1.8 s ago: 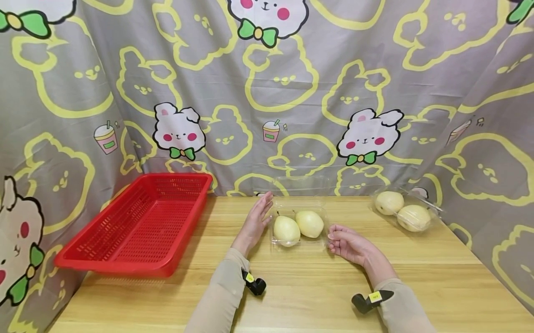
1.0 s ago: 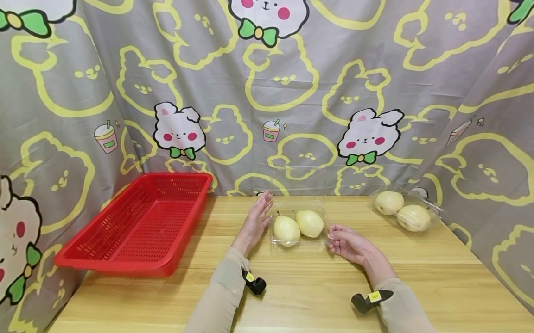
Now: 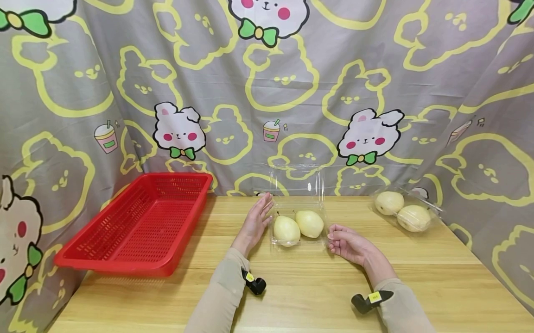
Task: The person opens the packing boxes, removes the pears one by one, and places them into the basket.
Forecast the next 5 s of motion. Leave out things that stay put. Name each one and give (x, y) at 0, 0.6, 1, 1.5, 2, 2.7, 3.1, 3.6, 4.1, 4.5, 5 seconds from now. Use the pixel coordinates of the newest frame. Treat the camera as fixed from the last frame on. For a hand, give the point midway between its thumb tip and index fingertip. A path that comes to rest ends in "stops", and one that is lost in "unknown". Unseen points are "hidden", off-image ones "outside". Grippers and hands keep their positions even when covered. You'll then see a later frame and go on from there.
right hand: (333, 237) (333, 237) (333, 237) (333, 238) (333, 238) (333, 238) (333, 239) (333, 238) (333, 238) (331, 226) (329, 217)

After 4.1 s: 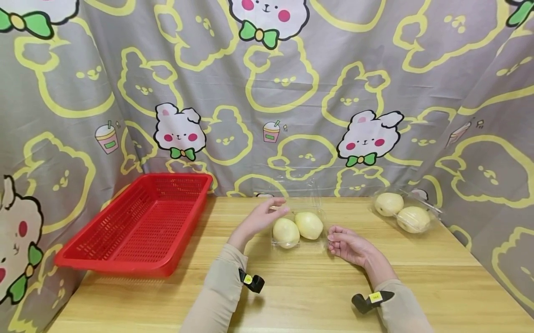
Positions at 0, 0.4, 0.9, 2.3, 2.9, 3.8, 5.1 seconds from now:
left hand: (288, 205) (288, 207) (291, 210) (297, 229) (297, 229) (298, 230) (301, 232)
right hand: (332, 239) (331, 226) (329, 218) (326, 221) stops

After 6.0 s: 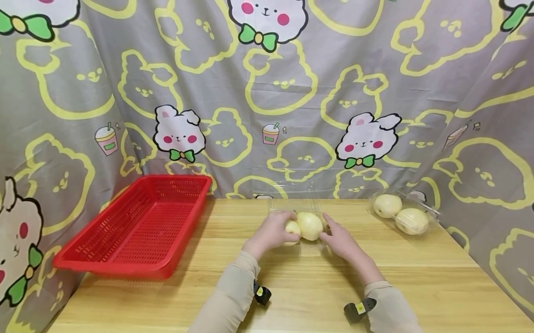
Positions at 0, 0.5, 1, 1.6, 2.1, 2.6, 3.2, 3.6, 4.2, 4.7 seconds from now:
pale yellow pear: (291, 230) (289, 226) (286, 222) (280, 214) (269, 205) (262, 200) (251, 195) (245, 192) (236, 190) (225, 185)
left hand: (299, 230) (298, 224) (296, 218) (288, 210) (277, 203) (269, 197) (258, 192) (251, 189) (242, 185) (231, 179)

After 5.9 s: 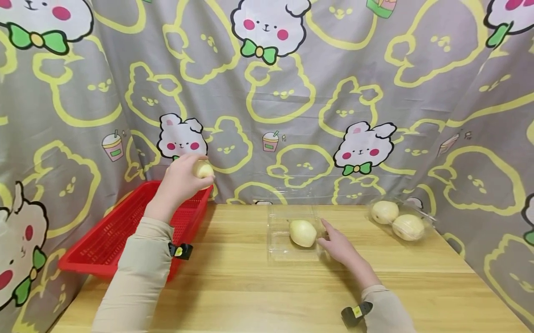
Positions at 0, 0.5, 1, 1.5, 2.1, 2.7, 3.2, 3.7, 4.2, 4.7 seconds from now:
pale yellow pear: (203, 172) (192, 175) (180, 182) (178, 190) (178, 203) (174, 216) (173, 220) stops
left hand: (207, 169) (195, 172) (182, 179) (181, 184) (183, 197) (179, 213) (179, 217) (179, 216) (180, 216) (181, 210)

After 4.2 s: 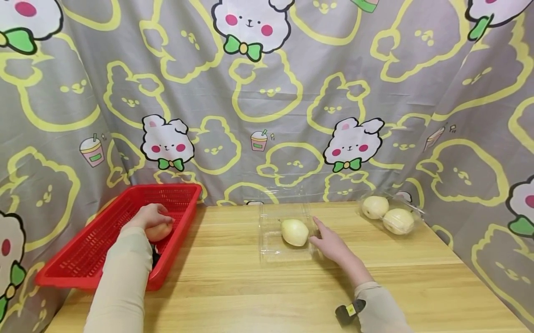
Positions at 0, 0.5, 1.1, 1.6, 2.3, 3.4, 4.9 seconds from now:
left hand: (167, 220) (168, 215) (167, 204) (166, 190) (179, 175) (227, 183) (294, 209)

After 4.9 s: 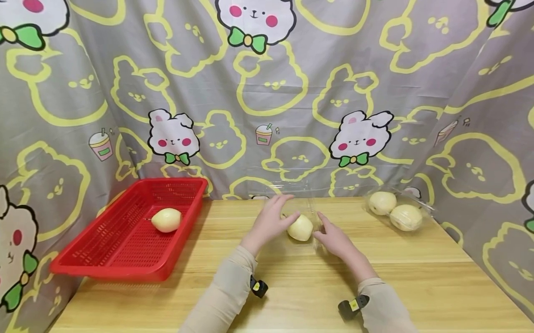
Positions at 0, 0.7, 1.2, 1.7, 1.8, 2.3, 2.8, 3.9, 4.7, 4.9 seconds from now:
pale yellow pear: (300, 228) (300, 228) (301, 227) (300, 229) (300, 229) (298, 230) (297, 231) (286, 211) (271, 199) (264, 196)
left hand: (298, 205) (308, 220) (307, 226) (305, 229) (305, 230) (305, 231) (305, 232) (292, 211) (277, 199) (270, 196)

